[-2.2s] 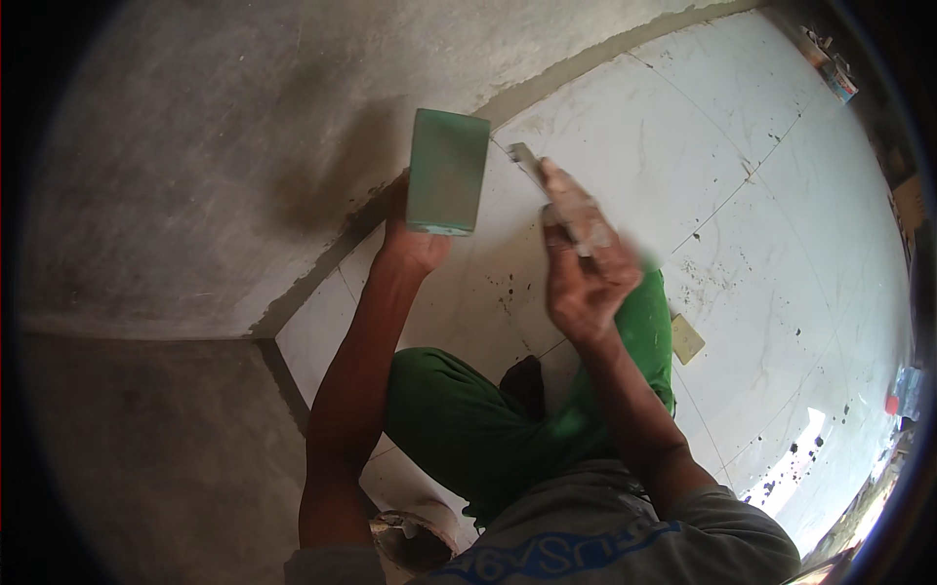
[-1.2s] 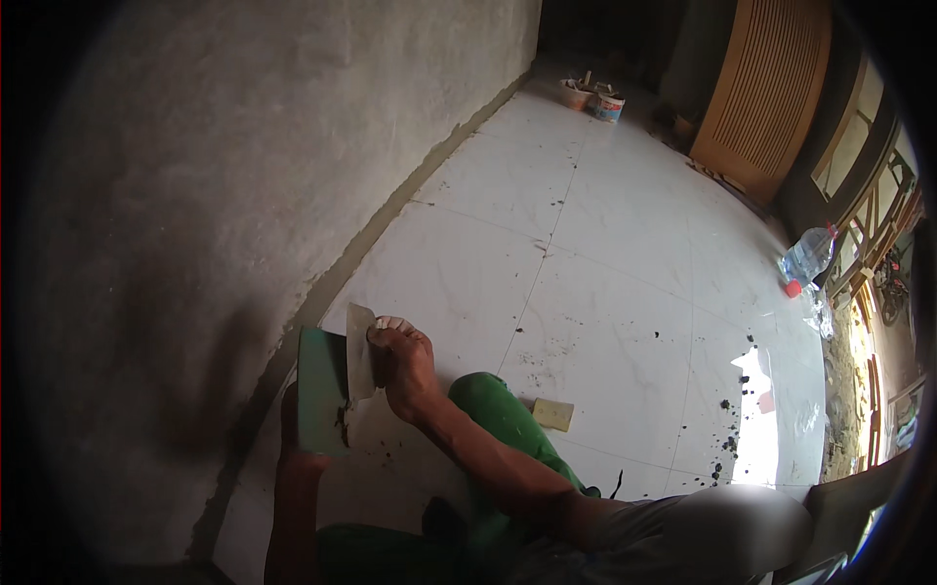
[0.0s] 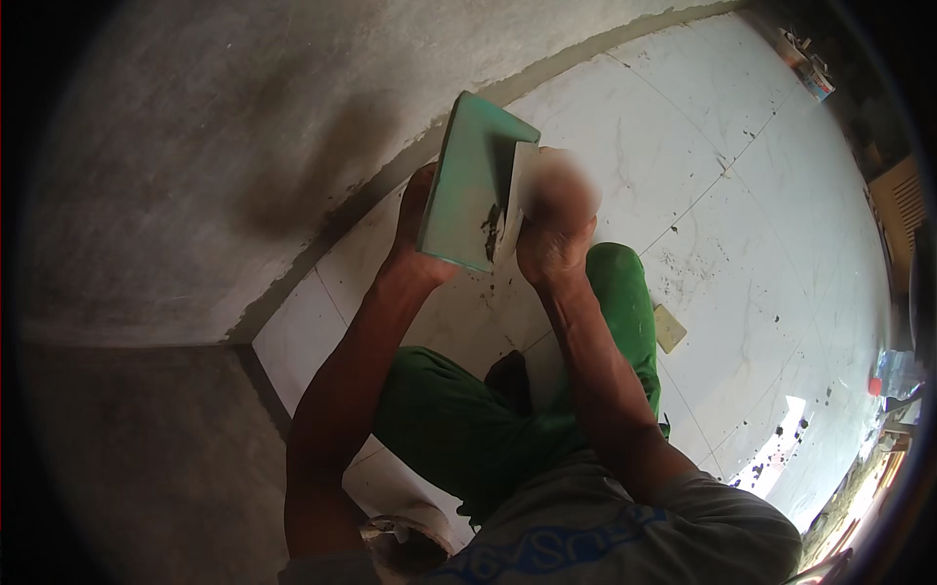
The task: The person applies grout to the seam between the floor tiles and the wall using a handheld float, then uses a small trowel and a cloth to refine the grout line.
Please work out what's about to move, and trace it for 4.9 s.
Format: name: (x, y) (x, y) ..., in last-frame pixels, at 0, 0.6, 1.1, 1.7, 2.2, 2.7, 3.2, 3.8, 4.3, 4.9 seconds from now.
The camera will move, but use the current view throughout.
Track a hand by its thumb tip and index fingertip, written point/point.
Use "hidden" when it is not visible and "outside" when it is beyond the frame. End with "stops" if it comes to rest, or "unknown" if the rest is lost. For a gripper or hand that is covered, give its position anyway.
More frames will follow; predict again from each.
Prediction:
green plastic float: (474, 181) (419, 155) (421, 153) (457, 168) (496, 192) (489, 194) (467, 167) (566, 219) (554, 258) (530, 228)
small metal trowel: (517, 200) (555, 218) (489, 237) (507, 195) (617, 147) (556, 213) (525, 245) (612, 244) (868, 400) (640, 257)
left hand: (471, 171)/(490, 166) (367, 130)/(407, 131) (397, 141)/(417, 140) (445, 143)/(473, 155) (481, 156)/(505, 179) (485, 166)/(515, 164) (436, 144)/(463, 153) (572, 192)/(590, 206) (553, 218)/(556, 206) (480, 201)/(516, 189)
right hand: (544, 170)/(532, 160) (574, 235)/(584, 225) (527, 281)/(507, 261) (542, 252)/(521, 223) (632, 194)/(632, 163) (577, 204)/(556, 176) (562, 280)/(559, 267) (606, 308)/(614, 269) (859, 395)/(864, 386) (677, 256)/(662, 237)

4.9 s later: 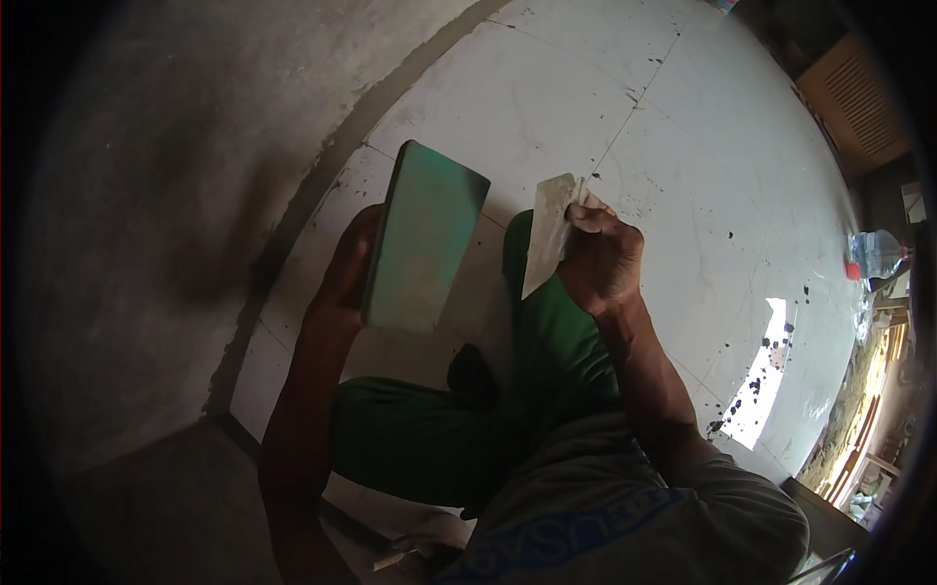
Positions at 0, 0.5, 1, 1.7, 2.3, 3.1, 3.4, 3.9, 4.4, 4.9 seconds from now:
green plastic float: (426, 237) (403, 218) (396, 210) (436, 239) (429, 237) (419, 246) (429, 237) (429, 216) (419, 213) (427, 225)
small metal trowel: (552, 230) (490, 244) (453, 226) (638, 222) (445, 219) (520, 168) (551, 171) (518, 197) (495, 264) (485, 225)
left hand: (366, 228)/(402, 201) (353, 208)/(409, 186) (364, 199)/(403, 181) (421, 194)/(436, 208) (417, 199)/(416, 218) (406, 203)/(413, 206) (412, 215)/(426, 205) (396, 215)/(413, 197) (382, 217)/(402, 197) (385, 225)/(415, 202)
right hand: (592, 217)/(570, 201) (534, 235)/(517, 213) (495, 288)/(462, 246) (655, 219)/(652, 219) (480, 273)/(431, 249) (557, 192)/(532, 161) (579, 179)/(561, 178) (552, 212)/(532, 214) (535, 251)/(510, 242) (537, 260)/(507, 227)

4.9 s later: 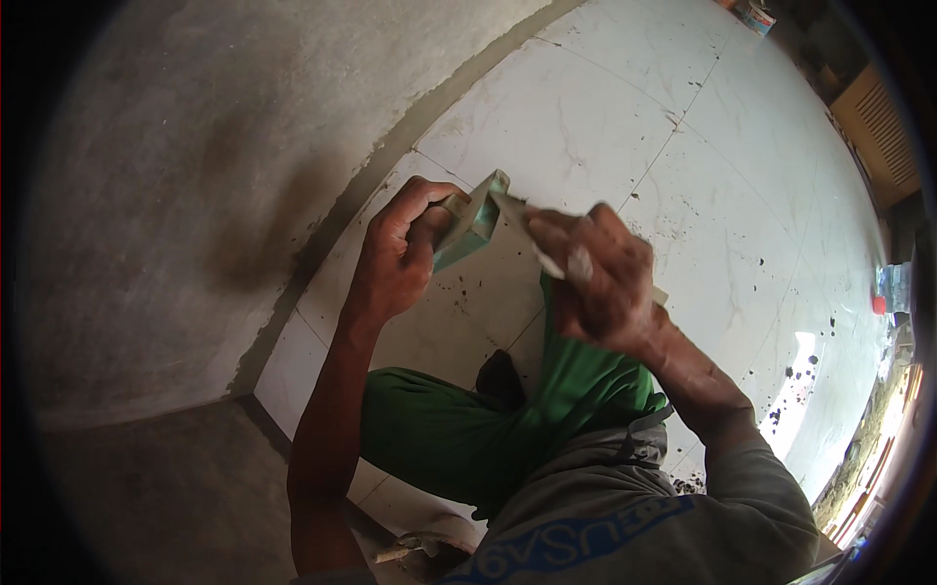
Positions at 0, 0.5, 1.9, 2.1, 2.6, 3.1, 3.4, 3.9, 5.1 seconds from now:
green plastic float: (470, 222) (472, 227) (460, 230) (460, 231) (468, 232) (468, 252) (453, 231) (400, 201) (441, 194)
small metal trowel: (524, 225) (532, 215) (517, 230) (516, 238) (545, 206) (543, 209) (580, 172) (491, 251) (461, 210)
left hand: (431, 219)/(461, 199) (431, 228)/(465, 205) (430, 221)/(460, 203) (426, 223)/(460, 204) (435, 216)/(468, 209) (452, 216)/(476, 230) (438, 215)/(464, 211) (385, 193)/(408, 175) (408, 189)/(421, 173)
right hand: (570, 263)/(544, 227) (580, 255)/(554, 204) (578, 279)/(544, 240) (575, 275)/(540, 238) (592, 251)/(571, 212) (593, 243)/(562, 217) (604, 151)/(581, 157) (515, 214)/(500, 225) (539, 256)/(493, 213)

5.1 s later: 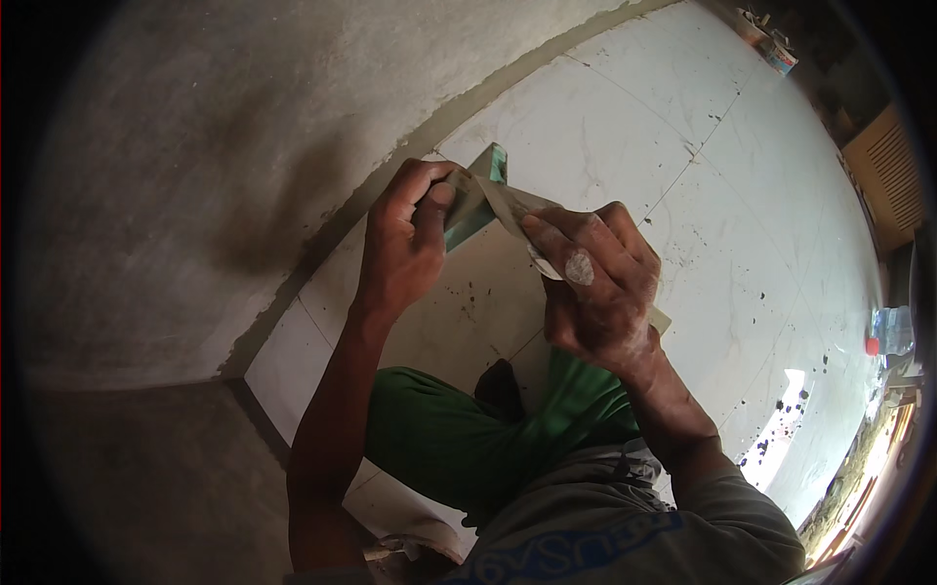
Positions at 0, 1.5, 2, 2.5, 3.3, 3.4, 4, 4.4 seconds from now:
green plastic float: (474, 197) (480, 236) (388, 178) (283, 184) (352, 165) (402, 173) (613, 190) (708, 311)
small metal trowel: (509, 214) (517, 241) (673, 291) stops
left hand: (443, 188)/(456, 175) (462, 207)/(481, 206) (361, 172)/(371, 167) (257, 198)/(266, 191) (318, 177)/(323, 167) (358, 182)/(364, 171) (479, 258)/(480, 258) (480, 280)/(481, 279)
right hand: (567, 268)/(534, 221) (553, 233)/(541, 221) (690, 290)/(688, 287) (620, 272)/(626, 261) (578, 271)/(589, 255) (537, 282)/(543, 266) (622, 207)/(605, 206) (715, 321)/(705, 316)

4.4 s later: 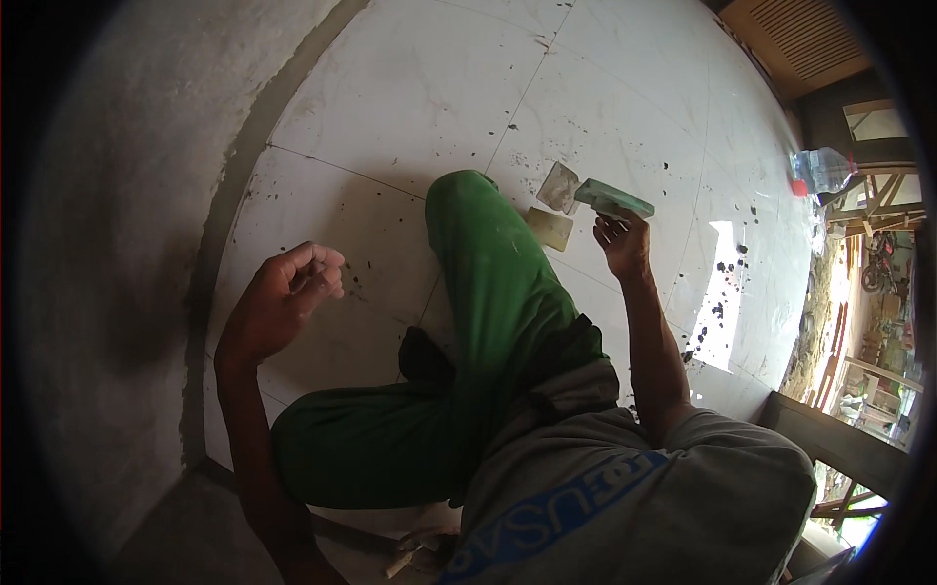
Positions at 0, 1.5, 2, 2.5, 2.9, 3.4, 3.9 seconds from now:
green plastic float: (613, 200) (609, 255) stops
yellow sponge: (548, 228) (628, 292) (484, 158) (428, 113) (378, 123) (391, 32) (432, 69)
left hand: (333, 272)/(338, 267) (315, 242)/(312, 235) (313, 214)/(287, 200) (294, 194)/(265, 186) (295, 195)/(268, 188) (294, 197)/(266, 190) (288, 191)/(263, 192)
right hand: (624, 208)/(612, 206) (627, 286)/(633, 286) (571, 180)/(568, 158) (501, 167)/(505, 154) (423, 159)/(418, 174) (427, 76)/(412, 92) (445, 106)/(428, 115)

